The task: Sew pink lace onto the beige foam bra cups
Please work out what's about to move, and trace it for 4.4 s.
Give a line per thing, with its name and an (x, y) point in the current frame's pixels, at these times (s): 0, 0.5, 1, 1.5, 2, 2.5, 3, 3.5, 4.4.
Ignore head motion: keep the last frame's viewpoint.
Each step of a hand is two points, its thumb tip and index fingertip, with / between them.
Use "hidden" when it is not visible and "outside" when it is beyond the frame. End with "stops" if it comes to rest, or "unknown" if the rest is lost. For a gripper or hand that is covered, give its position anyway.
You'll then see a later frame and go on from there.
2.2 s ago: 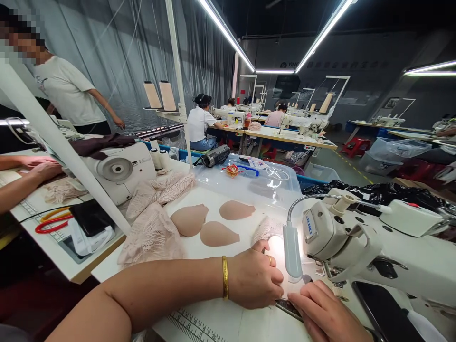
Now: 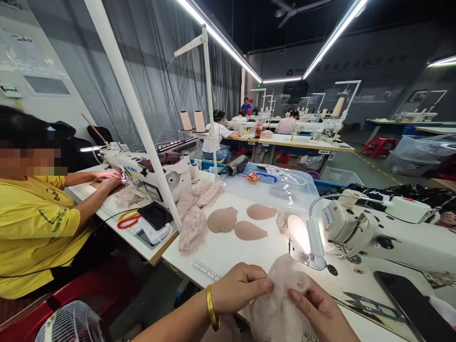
pink lace bra cup piece: (279, 302) (277, 297) (270, 284) (267, 288) (281, 332) (302, 266) (288, 251) (283, 247) (297, 258)
beige teardrop cup piece: (222, 220) (222, 220) (228, 219) (280, 263) (287, 325) (300, 255) (303, 265) (305, 268) (308, 272)
left hand: (277, 283)/(258, 296) (278, 274)/(266, 267) (230, 225)/(233, 228) (275, 255)/(271, 256) outside/(338, 306) (285, 258)/(278, 257) (295, 270)/(289, 267) (302, 268)/(294, 266) (305, 271)/(297, 264)
right hand: (292, 285)/(283, 275) (299, 277)/(295, 284) (300, 271)/(294, 277) (301, 270)/(292, 270) (310, 321)/(298, 335) (328, 271)/(307, 260) (322, 273)/(304, 263) (325, 278)/(307, 271) (325, 277)/(309, 265)

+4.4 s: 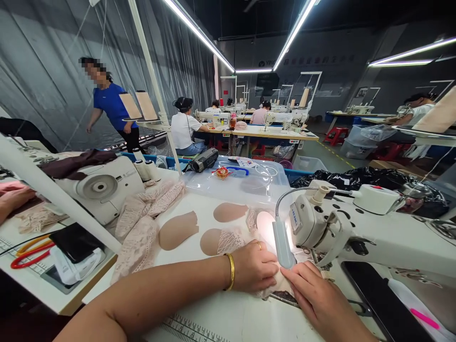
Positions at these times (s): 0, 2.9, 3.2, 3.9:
pink lace bra cup piece: (267, 266) (254, 322) outside (280, 299)
beige teardrop cup piece: (279, 277) outside outside (285, 285)
left hand: (275, 282)/(267, 274) (250, 294)/(256, 282) outside (261, 303)/(262, 305)

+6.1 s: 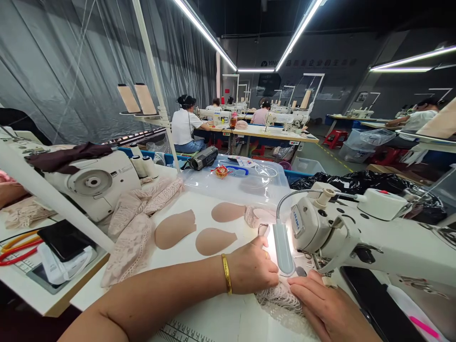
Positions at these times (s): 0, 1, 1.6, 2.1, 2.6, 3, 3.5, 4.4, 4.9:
pink lace bra cup piece: (284, 287) (284, 281) (284, 281) (286, 283) (286, 281) (287, 280) (285, 274) (281, 265) (277, 253)
beige teardrop cup piece: (278, 261) (269, 239) hidden hidden hidden hidden hidden hidden hidden
left hand: (272, 276)/(257, 283) (271, 284)/(267, 277) (264, 291)/(263, 287) (264, 272)/(268, 279) (266, 267)/(266, 275) (267, 268)/(267, 275) unknown
right hand: (305, 296)/(289, 293) (308, 283)/(296, 266) (310, 283)/(294, 283) (305, 284)/(284, 262) (306, 279)/(289, 260) (307, 280)/(295, 264) (306, 279)/(309, 298) (306, 300)/(296, 306) (295, 286)/(282, 271)

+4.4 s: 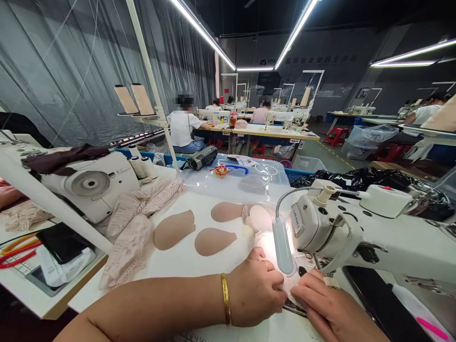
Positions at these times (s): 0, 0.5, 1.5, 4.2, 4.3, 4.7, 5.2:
pink lace bra cup piece: (257, 218) (257, 218) (257, 218) hidden hidden (235, 315) (241, 322)
pink lace bra cup piece: (281, 266) (277, 253) (266, 258) (165, 262) (196, 280) outside (151, 275)
dark metal thread snips: hidden hidden hidden (331, 316) (327, 311) (267, 336) (296, 332)
left hand: (280, 302)/(271, 299) (266, 265)/(267, 270) (261, 280)/(265, 280) (184, 261)/(196, 238) (216, 321)/(234, 283) outside/(271, 287) (169, 245)/(181, 226)
right hand: (308, 302)/(298, 308) (296, 287)/(283, 271) (297, 287)/(282, 274) (342, 327)/(331, 306) (347, 319)/(331, 307) outside unknown

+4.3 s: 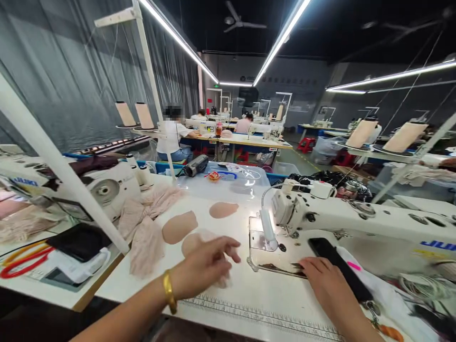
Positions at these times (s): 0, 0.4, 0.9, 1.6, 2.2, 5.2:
pink lace bra cup piece: hidden (242, 266) (247, 262) (261, 297) (264, 297) (249, 283)
pink lace bra cup piece: (210, 255) (243, 300) (180, 251) (152, 225) stops
beige teardrop cup piece: (179, 227) (179, 227) (179, 227) (179, 227) (179, 227) (189, 227)
dark metal thread snips: (299, 269) (261, 282) (282, 270) (303, 257) stops
left hand: (231, 268)/(238, 249) (258, 298)/(262, 254) (195, 225)/(200, 214) (255, 269)/(251, 261) (252, 267)/(250, 270) (186, 237)/(190, 231)
right hand: (311, 270)/(301, 266) (266, 291)/(264, 291) unknown

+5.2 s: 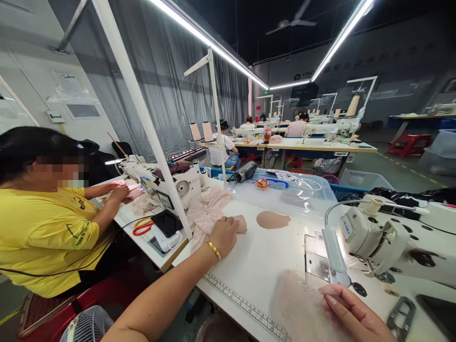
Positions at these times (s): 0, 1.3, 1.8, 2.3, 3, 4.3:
pink lace bra cup piece: (303, 304) (303, 265) (305, 280) (304, 283) (307, 290) (325, 279)
beige teardrop cup piece: (237, 225) (314, 279) (312, 279) (313, 280) (318, 282) (329, 272)
left hand: (234, 234)/(238, 229) (302, 289)/(296, 285) (293, 270)/(291, 268) (299, 278)/(294, 275) (307, 282)/(309, 282) (318, 272)/(314, 270)
right hand: (327, 291)/(318, 293) (327, 289)/(317, 291) (341, 296)/(319, 283) (344, 293)/(322, 279) (347, 310)/(324, 303) (345, 287)/(341, 293)

